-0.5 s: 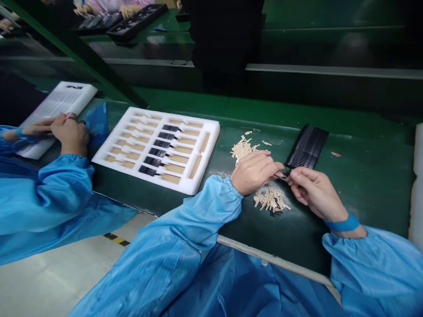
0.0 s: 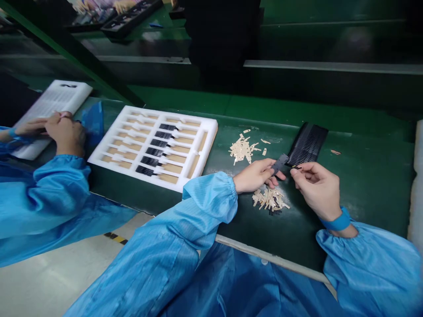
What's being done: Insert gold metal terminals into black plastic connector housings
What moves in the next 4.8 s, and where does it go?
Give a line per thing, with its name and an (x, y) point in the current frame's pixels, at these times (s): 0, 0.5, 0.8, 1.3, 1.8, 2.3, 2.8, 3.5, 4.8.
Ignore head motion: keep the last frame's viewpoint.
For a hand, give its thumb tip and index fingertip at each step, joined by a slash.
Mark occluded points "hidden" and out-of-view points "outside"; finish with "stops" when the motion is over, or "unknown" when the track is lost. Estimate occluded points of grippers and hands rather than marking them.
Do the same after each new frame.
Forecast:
black plastic housing: (280, 164) (284, 169) (284, 169) (284, 170) (283, 170) (283, 168) (285, 168) stops
left hand: (278, 170)/(282, 168) (284, 178)/(285, 175) (282, 178)/(287, 175) (280, 178)/(287, 175) (285, 179)/(286, 175) (285, 174)/(281, 176) (285, 176)/(287, 174) (284, 178)/(283, 178) (285, 176)/(286, 175)
right hand: (290, 170)/(296, 171) (287, 174)/(291, 174) (288, 173)/(292, 174) (288, 173)/(291, 174) (288, 172)/(291, 175) (297, 169)/(304, 162) (293, 171)/(293, 165) (291, 175)/(294, 179) (299, 169)/(300, 169)

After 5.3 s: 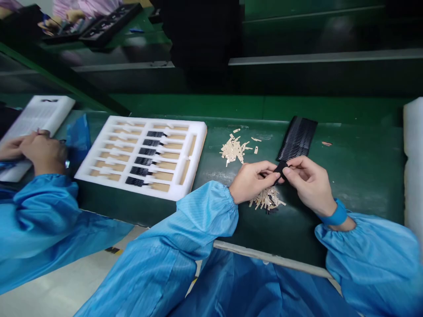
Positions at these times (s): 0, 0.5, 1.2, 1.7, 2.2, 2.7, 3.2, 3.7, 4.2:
black plastic housing: (280, 168) (275, 173) (272, 175) (271, 175) (272, 175) (271, 186) (275, 174) (282, 170) (323, 104)
left hand: (284, 177)/(282, 176) (283, 175)/(276, 172) (283, 176)/(276, 173) (282, 177)/(278, 174) (282, 176)/(278, 173) (282, 184)/(274, 182) (284, 175)/(277, 174) (279, 169)/(278, 169) (268, 156)/(272, 164)
right hand: (281, 169)/(287, 168) (285, 172)/(287, 168) (291, 165)/(296, 168) (292, 165)/(295, 169) (285, 168)/(279, 166) (292, 170)/(282, 180) (281, 173)/(276, 164) (289, 161)/(283, 164) (296, 157)/(298, 157)

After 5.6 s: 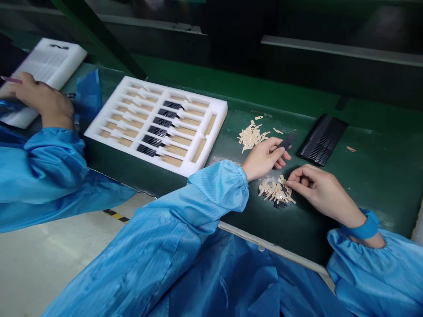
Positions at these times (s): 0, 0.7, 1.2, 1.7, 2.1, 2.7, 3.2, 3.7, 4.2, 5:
black plastic housing: (287, 143) (286, 145) (277, 146) (274, 153) (279, 155) (284, 161) (273, 146) (280, 155) (282, 160) (285, 152)
small gold and black terminal strip: hidden hidden (285, 172) (287, 160) (290, 165) (295, 168) (296, 164) (291, 162) (295, 164) (299, 162)
left hand: (283, 149)/(287, 148) (283, 151)/(285, 148) (288, 153)/(280, 153) (291, 161)/(276, 163) (295, 164)/(281, 165) (290, 168)/(283, 169) (271, 148)/(268, 151) (290, 164)/(285, 163) (286, 162)/(283, 161) (305, 161)/(290, 160)
right hand: (284, 183)/(288, 182) (283, 186)/(283, 176) (288, 174)/(282, 169) (287, 167)/(293, 162) (296, 167)/(291, 169) (296, 168)/(293, 170) (296, 168)/(297, 169) (299, 166)/(298, 167) (300, 165)/(298, 167) (308, 161)/(297, 158)

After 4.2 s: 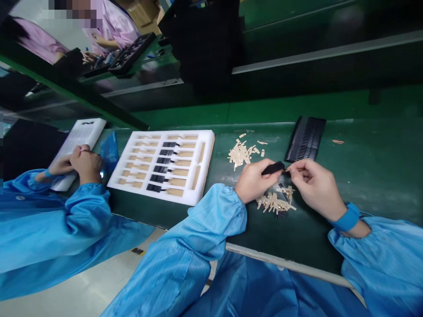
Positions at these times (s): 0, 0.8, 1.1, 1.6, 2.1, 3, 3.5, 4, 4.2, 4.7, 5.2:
black plastic housing: (273, 168) (270, 162) (247, 149) (280, 174) (283, 166) (286, 167) (286, 167) (284, 167) (281, 164) (285, 167) (286, 170)
left hand: (277, 170)/(275, 169) (287, 167)/(279, 167) (262, 150)/(259, 151) (281, 176)/(278, 167) (283, 172)/(285, 169) (287, 174)/(289, 170) (291, 174)/(287, 172) (290, 172)/(284, 174) (289, 166)/(280, 173) (288, 173)/(286, 169) (290, 178)/(286, 175)
right hand: (291, 170)/(291, 172) (295, 165)/(286, 164) (295, 166)/(288, 166) (285, 173)/(290, 176) (289, 170)/(294, 172) (289, 169)/(293, 172) (290, 170)/(293, 173) (298, 165)/(303, 153) (306, 162)/(307, 154) (295, 168)/(294, 163) (293, 174)/(295, 174)

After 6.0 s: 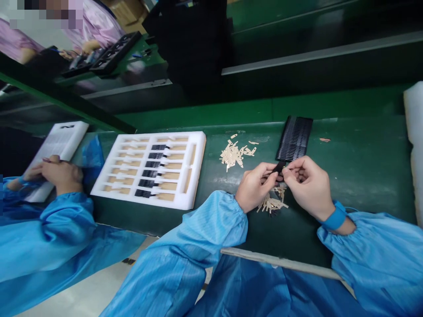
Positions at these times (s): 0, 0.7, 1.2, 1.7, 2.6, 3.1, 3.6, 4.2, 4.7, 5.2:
left hand: (280, 175)/(280, 170) (280, 169)/(273, 169) (281, 175)/(270, 172) (277, 173)/(264, 166) (274, 166)/(268, 167) (276, 169)/(271, 171) (274, 168)/(272, 172) (277, 168)/(274, 173) stops
right hand: (284, 171)/(288, 173) (288, 164)/(291, 165) (275, 163)/(279, 162) (272, 169)/(280, 164) (279, 171)/(282, 170) (282, 171)/(283, 170) (282, 170)/(286, 167) (288, 163)/(289, 166) stops

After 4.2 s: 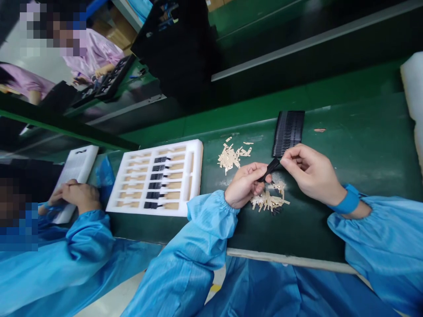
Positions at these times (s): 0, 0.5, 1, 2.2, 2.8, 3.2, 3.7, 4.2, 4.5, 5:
left hand: (271, 166)/(271, 171) (271, 167)/(271, 171) (272, 168)/(270, 171) (273, 171)/(272, 174) (269, 167)/(271, 168) (270, 168)/(272, 168) (265, 159)/(268, 168) (269, 161)/(269, 172) (272, 161)/(272, 172) (269, 164)/(274, 170)
right hand: (282, 160)/(283, 163) (282, 158)/(284, 162) (281, 159)/(283, 161) (282, 161)/(275, 170) (278, 165)/(273, 159) (279, 162)/(275, 161) (277, 160)/(283, 165) (276, 163)/(275, 171) (283, 133)/(279, 139) (300, 129)/(295, 133)

